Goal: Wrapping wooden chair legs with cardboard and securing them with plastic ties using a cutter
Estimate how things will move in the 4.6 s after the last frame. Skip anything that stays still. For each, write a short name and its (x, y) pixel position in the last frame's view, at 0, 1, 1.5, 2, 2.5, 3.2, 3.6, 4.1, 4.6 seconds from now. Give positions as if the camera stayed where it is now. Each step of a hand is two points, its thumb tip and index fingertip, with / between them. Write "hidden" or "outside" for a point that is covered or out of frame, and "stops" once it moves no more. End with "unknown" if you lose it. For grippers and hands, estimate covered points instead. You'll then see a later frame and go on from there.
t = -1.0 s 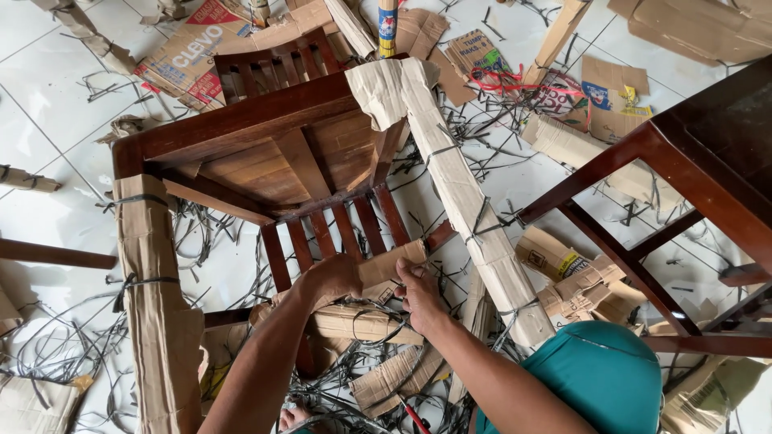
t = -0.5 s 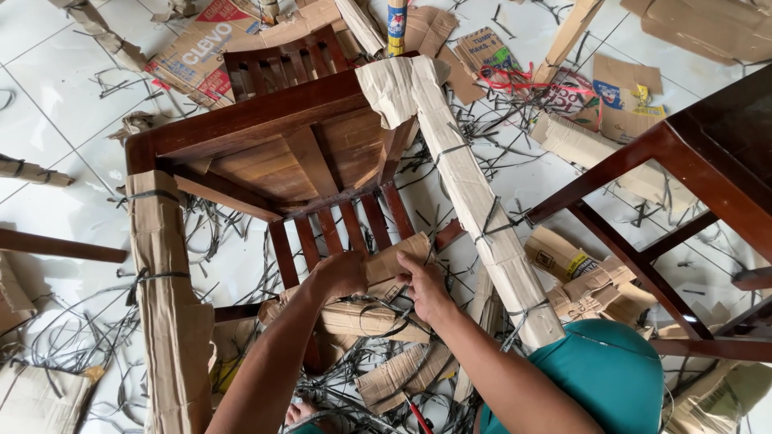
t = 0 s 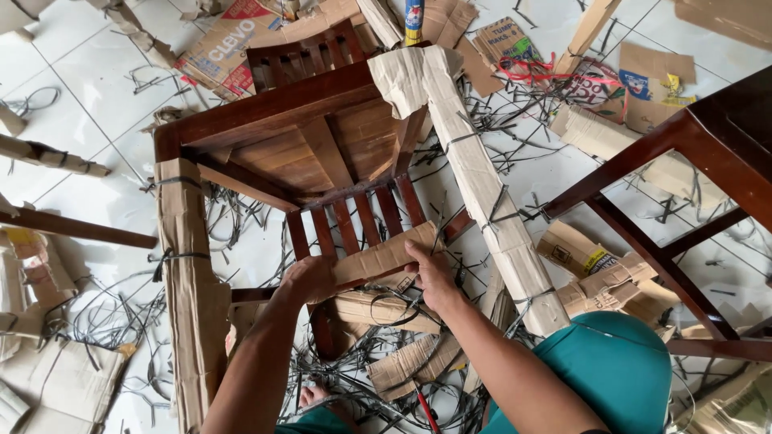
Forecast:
left hand: (335, 288)/(337, 272) (396, 265)/(394, 253) (400, 269)/(391, 257) (405, 275)/(403, 247) (430, 239)/(398, 254) (429, 263)/(403, 259) (419, 277)/(402, 255) (368, 297)/(367, 275) (352, 277)/(355, 257)
right hand: (401, 237)/(409, 252) (415, 239)/(413, 251) (414, 243)/(411, 257) (411, 240)/(411, 256) (413, 251)/(415, 262) (422, 260)/(425, 266) (426, 254)/(427, 257) (411, 235)/(413, 246) (412, 236)/(412, 244)

